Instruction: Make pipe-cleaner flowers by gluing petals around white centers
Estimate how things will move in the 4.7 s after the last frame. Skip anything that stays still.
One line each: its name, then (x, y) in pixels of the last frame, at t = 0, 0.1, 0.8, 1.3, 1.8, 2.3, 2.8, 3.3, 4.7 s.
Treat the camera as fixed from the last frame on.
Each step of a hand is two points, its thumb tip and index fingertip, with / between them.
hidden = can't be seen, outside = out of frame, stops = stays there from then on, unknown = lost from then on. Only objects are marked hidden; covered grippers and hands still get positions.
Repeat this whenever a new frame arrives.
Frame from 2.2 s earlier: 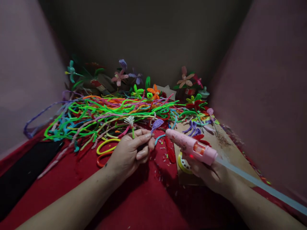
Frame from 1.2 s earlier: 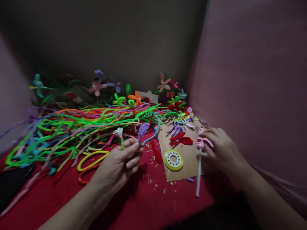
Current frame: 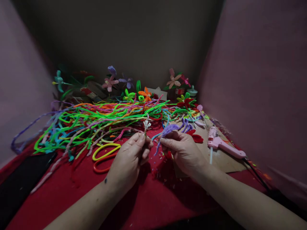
white flower center on green stem: (147, 125) (148, 126) (158, 132) (161, 133) (162, 134) (163, 137) (161, 135) (153, 129) (152, 130)
purple pipe-cleaner petal: (169, 130) (169, 130) (169, 131) (171, 130) (171, 131) (173, 133) (170, 131) (160, 124) (160, 125)
left hand: (147, 135)/(150, 143) (149, 136)/(150, 143) (157, 143)/(153, 147) (159, 144)/(155, 150) (162, 147)/(156, 152) (169, 154)/(167, 152) (167, 152)/(160, 150) (158, 144)/(151, 144) (159, 145)/(156, 143)
right hand: (160, 140)/(162, 141) (160, 141)/(162, 142) (159, 142)/(160, 141) (160, 143)/(163, 142) (160, 145)/(163, 142) (166, 148)/(166, 146) (164, 150)/(162, 144) (190, 117)/(187, 117) (171, 135)/(172, 131)

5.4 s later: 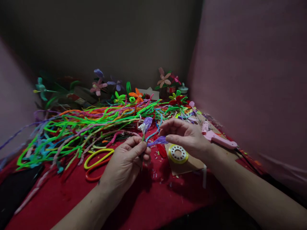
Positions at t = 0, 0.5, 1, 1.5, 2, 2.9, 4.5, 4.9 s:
pink hot glue gun: (214, 137) (209, 134) (214, 126) (170, 141) (169, 141) (165, 143) (166, 148) (195, 138)
white flower center on green stem: (142, 129) (142, 127) (137, 124) (124, 119) stops
purple pipe-cleaner petal: (148, 123) (147, 122) (140, 119) (125, 113) stops
purple pipe-cleaner petal: (160, 141) (160, 140) (156, 134) (142, 126) stops
left hand: (149, 143)/(142, 144) (147, 141)/(142, 143) (144, 138)/(137, 139) (133, 132)/(127, 132) (134, 133)/(129, 133) (134, 134)/(129, 134) (135, 133)/(130, 134) (134, 133)/(127, 133)
right hand: (167, 138)/(165, 129) (215, 140)/(210, 126) (204, 141)/(195, 129) (171, 158)/(159, 139) (171, 163)/(156, 143) (157, 161)/(146, 137) (161, 161)/(149, 138) unknown

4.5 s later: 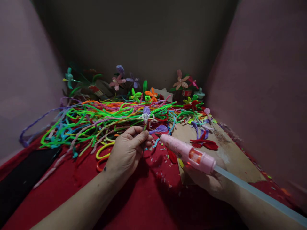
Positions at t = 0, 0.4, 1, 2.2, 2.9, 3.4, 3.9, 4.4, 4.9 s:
pink hot glue gun: (189, 155) (215, 148) (229, 145) (249, 158) stops
white flower center on green stem: (145, 118) (144, 117) (147, 118) (164, 133) (166, 136) (166, 136) (169, 135) (171, 142) (175, 143)
purple pipe-cleaner petal: (146, 111) (146, 110) (149, 113) (162, 123) (161, 124) (160, 124) (163, 125) (163, 130) (169, 130)
purple pipe-cleaner petal: (161, 129) (160, 128) (164, 129) (182, 136) (179, 133) (178, 130) (180, 132) (184, 140) (187, 137)
left hand: (151, 132)/(146, 132) (151, 132)/(143, 131) (155, 134)/(147, 132) (165, 148)/(160, 149) (167, 154)/(160, 154) (170, 156)/(161, 154) (173, 156)/(163, 156) (176, 163)/(171, 157) (179, 165)/(171, 163)

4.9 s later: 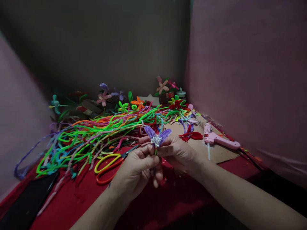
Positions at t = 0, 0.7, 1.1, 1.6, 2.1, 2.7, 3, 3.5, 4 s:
white flower center on green stem: (156, 141) (157, 139) (159, 139) (158, 139) (145, 131) (146, 132) (139, 130) (153, 134) (154, 135)
purple pipe-cleaner petal: (150, 132) (152, 130) (154, 130) (151, 129) (138, 123) (139, 123) (133, 123) (148, 126) (149, 126)
purple pipe-cleaner petal: (165, 134) (166, 135) (168, 134) (166, 132) (152, 124) (152, 126) (145, 123) (160, 129) (161, 129)
purple pipe-cleaner petal: hidden hidden hidden hidden hidden hidden (180, 107) (178, 139) (168, 140)
left hand: (161, 158)/(157, 158) (159, 154)/(155, 155) (159, 157)/(161, 155) (157, 154)/(156, 153) (150, 147)/(145, 147) (150, 146)/(145, 144) (146, 144)/(141, 140) (157, 149)/(156, 147) (158, 150)/(156, 147)
right hand: (155, 154)/(155, 152) (155, 154)/(152, 149) (157, 154)/(145, 140) (157, 154)/(151, 147) (183, 124)/(178, 124) (179, 119)/(176, 116) (176, 110)/(173, 109) (175, 141)/(173, 141) (172, 143)/(168, 138)

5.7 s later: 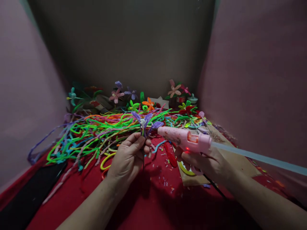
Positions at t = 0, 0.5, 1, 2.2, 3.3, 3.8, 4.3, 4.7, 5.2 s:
pink hot glue gun: (187, 139) (184, 141) (185, 142) (186, 145) (185, 147) (211, 147) (223, 148) (233, 157) (233, 157)
white flower center on green stem: (142, 123) (146, 126) (148, 126) (149, 127) (147, 126) (148, 126) (151, 128) (155, 132) (160, 136)
purple pipe-cleaner petal: (136, 116) (140, 117) (142, 118) (143, 119) (141, 118) (143, 119) (146, 120) (149, 123) (154, 126)
purple pipe-cleaner petal: (148, 118) (151, 119) (152, 120) (153, 122) (151, 120) (153, 121) (157, 123) (163, 126) (167, 130)
purple pipe-cleaner petal: (157, 125) (158, 126) (159, 127) (160, 129) (159, 127) (161, 128) (165, 130) (175, 135) (187, 139)
left hand: (147, 138)/(143, 136) (149, 138)/(148, 137) (151, 139)/(149, 139) (152, 140)/(149, 140) (150, 139)/(148, 139) (152, 140)/(149, 139) (155, 143)/(151, 141) (160, 150)/(157, 146) (163, 151)/(163, 148)
right hand: (182, 154)/(169, 141) (176, 153)/(164, 134) (179, 155)/(168, 137) (185, 159)/(176, 159) (179, 155)/(169, 136) unknown

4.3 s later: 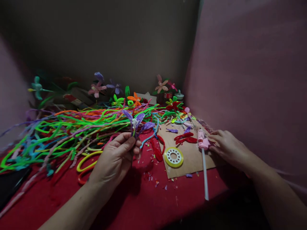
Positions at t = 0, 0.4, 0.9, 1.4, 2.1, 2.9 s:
pink hot glue gun: (203, 141) (209, 147) stops
white flower center on green stem: (134, 124) (137, 127) (143, 132) (146, 132) (149, 135) (150, 136)
purple pipe-cleaner petal: (128, 116) (130, 118) (135, 122) (139, 122) (140, 125) (140, 127)
purple pipe-cleaner petal: (140, 118) (145, 121) (150, 125) (152, 125) (152, 125) (149, 124)
purple pipe-cleaner petal: (148, 126) (157, 130) (168, 133) (161, 135) stops
left hand: (138, 139)/(134, 138) (142, 146)/(139, 142) (145, 147)/(145, 144) (146, 147)/(145, 148) (147, 151)/(144, 153) (147, 151)/(142, 155)
right hand: (207, 144)/(204, 142) (153, 147)/(151, 142) (153, 145)/(154, 144) (148, 145)/(145, 142) (148, 148)/(148, 146) (144, 149)/(142, 146)

